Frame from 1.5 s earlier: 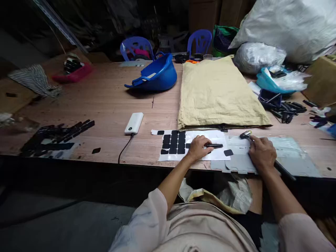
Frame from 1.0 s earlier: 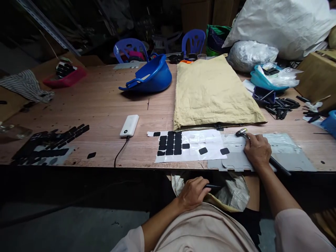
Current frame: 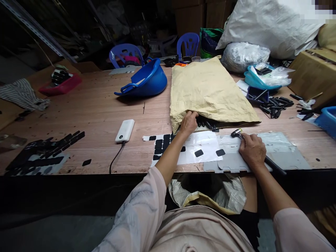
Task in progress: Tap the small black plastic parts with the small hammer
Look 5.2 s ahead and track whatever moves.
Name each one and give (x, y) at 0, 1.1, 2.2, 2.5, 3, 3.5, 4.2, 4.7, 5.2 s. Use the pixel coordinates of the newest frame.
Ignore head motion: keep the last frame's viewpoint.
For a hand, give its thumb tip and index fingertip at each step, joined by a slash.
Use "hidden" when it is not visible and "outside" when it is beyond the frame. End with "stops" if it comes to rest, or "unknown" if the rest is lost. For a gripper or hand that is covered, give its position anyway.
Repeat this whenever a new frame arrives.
small metal hammer with black handle: (238, 134) (238, 134) (211, 143) (215, 142) (237, 134) stops
slim black plastic part: hidden (206, 144) (205, 145) (207, 145) (207, 145) (208, 185) hidden hidden hidden
left hand: (194, 119)/(199, 116) (203, 146)/(203, 144) (206, 149)/(204, 146) (206, 149)/(204, 145) (205, 148)/(204, 145) (204, 187)/(204, 185) (194, 125)/(197, 126) (194, 124)/(201, 122) (194, 129)/(195, 127)
right hand: (242, 140)/(241, 135) (242, 139)/(241, 134) (217, 150)/(211, 141) (221, 149)/(216, 141) (241, 139)/(239, 134) stops

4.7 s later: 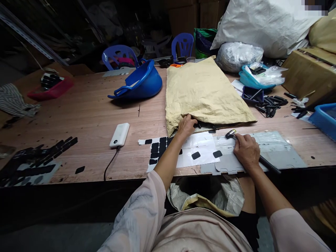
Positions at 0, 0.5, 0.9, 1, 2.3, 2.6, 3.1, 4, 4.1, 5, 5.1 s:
small metal hammer with black handle: (232, 134) (232, 135) (232, 135) (232, 135) (208, 145) (210, 147) (233, 135) stops
slim black plastic part: hidden hidden (189, 128) (194, 133) (202, 149) (203, 149) (204, 149) hidden hidden hidden hidden
slim black plastic part: hidden hidden hidden hidden hidden hidden hidden hidden hidden (196, 134) (199, 144)
left hand: (190, 126)/(198, 124) (191, 131)/(192, 129) (191, 130)/(189, 131) (194, 136)/(192, 136) (202, 152)/(202, 149) (202, 152)/(202, 149) (203, 151)/(202, 148) (199, 153)/(201, 155) (193, 136)/(195, 138) (196, 137)/(194, 139) (196, 147)/(196, 145)
right hand: (237, 140)/(235, 135) (237, 141)/(235, 135) (237, 140)/(235, 135) (237, 141)/(235, 135) (215, 153)/(207, 145) (217, 154)/(210, 145) (239, 140)/(236, 135) (238, 140)/(236, 135) (238, 140)/(237, 135) (239, 143)/(237, 138) (239, 143)/(237, 138)

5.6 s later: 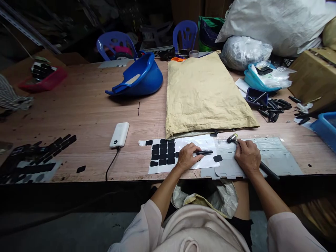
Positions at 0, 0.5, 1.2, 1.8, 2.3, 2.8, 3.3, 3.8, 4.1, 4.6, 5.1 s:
small metal hammer with black handle: (234, 139) (227, 143) (209, 151) (237, 138) (236, 137) (236, 137) (235, 138) (235, 138) (235, 138) (237, 138) (205, 152)
slim black plastic part: (204, 153) (204, 154) (203, 152) (204, 153) (210, 186) hidden hidden hidden hidden hidden hidden
slim black plastic part: hidden hidden hidden hidden hidden hidden hidden (212, 132) (205, 152) (202, 152) (200, 153)
left hand: (201, 155)/(201, 152) (202, 156)/(202, 153) (203, 156)/(202, 153) (202, 156)/(201, 153) (207, 187)/(207, 180) (209, 165)/(211, 162) (208, 126)/(213, 124) (210, 135)/(211, 133) (200, 155)/(202, 152) (201, 156)/(200, 152) (203, 156)/(202, 153)
right hand: (238, 145)/(237, 140) (229, 150)/(226, 143) (215, 160)/(209, 150) (241, 144)/(238, 139) (240, 145)/(239, 138) (239, 145)/(238, 138) (238, 146)/(238, 138) (239, 144)/(238, 139) (239, 144)/(238, 138) (240, 144)/(239, 138) (210, 159)/(205, 150)

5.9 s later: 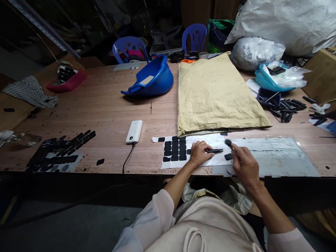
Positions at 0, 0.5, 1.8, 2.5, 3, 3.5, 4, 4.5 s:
small metal hammer with black handle: (229, 143) (246, 136) (245, 136) (245, 137) (245, 137) (247, 135) (216, 150) (219, 150)
slim black plastic part: hidden hidden hidden (216, 134) (212, 152) stops
left hand: (213, 154)/(212, 151) (212, 154)/(211, 151) (204, 127)/(206, 121) (212, 136)/(212, 135) (212, 156)/(212, 149) (212, 154)/(213, 150) stops
right hand: (234, 152)/(230, 143) (249, 142)/(248, 137) (248, 143)/(248, 137) (249, 142)/(248, 137) (248, 141)/(248, 137) (250, 141)/(248, 135) (221, 157)/(216, 149) (224, 157)/(219, 149)

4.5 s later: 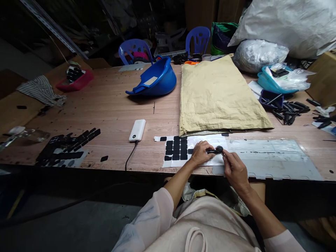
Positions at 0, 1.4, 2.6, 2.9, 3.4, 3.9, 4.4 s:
small metal hammer with black handle: (220, 150) (244, 138) (244, 138) (244, 139) (244, 138) (220, 147) (218, 147)
slim black plastic part: hidden hidden hidden (218, 135) (214, 150) stops
left hand: (214, 154)/(214, 151) (213, 195)/(214, 195) (212, 128)/(215, 126) (213, 138)/(214, 136) (212, 152)/(212, 148) stops
right hand: (225, 157)/(220, 149) (248, 144)/(247, 139) (247, 144)/(246, 139) (248, 144)/(246, 139) (248, 144)/(247, 139) (224, 153)/(219, 147) (222, 153)/(218, 146)

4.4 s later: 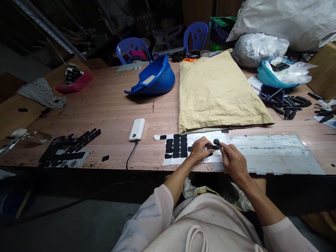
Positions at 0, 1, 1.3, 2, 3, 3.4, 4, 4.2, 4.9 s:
small metal hammer with black handle: (218, 143) (244, 135) (244, 135) (244, 135) (244, 135) (244, 136) (246, 135) (231, 138) (218, 144)
slim black plastic part: (212, 147) (213, 146) (222, 164) hidden hidden hidden hidden hidden hidden
left hand: (212, 150)/(212, 147) (212, 149)/(212, 147) (219, 167)/(220, 165) (224, 179)/(225, 178) (217, 125)/(218, 126) (216, 149)/(215, 147) (212, 150)/(212, 147) stops
right hand: (222, 149)/(218, 143) (247, 141)/(246, 136) (248, 141)/(247, 136) (247, 142)/(247, 136) (246, 142)/(246, 137) (247, 142)/(246, 137) (250, 142)/(247, 137) (235, 148)/(231, 140) (225, 152)/(219, 144)

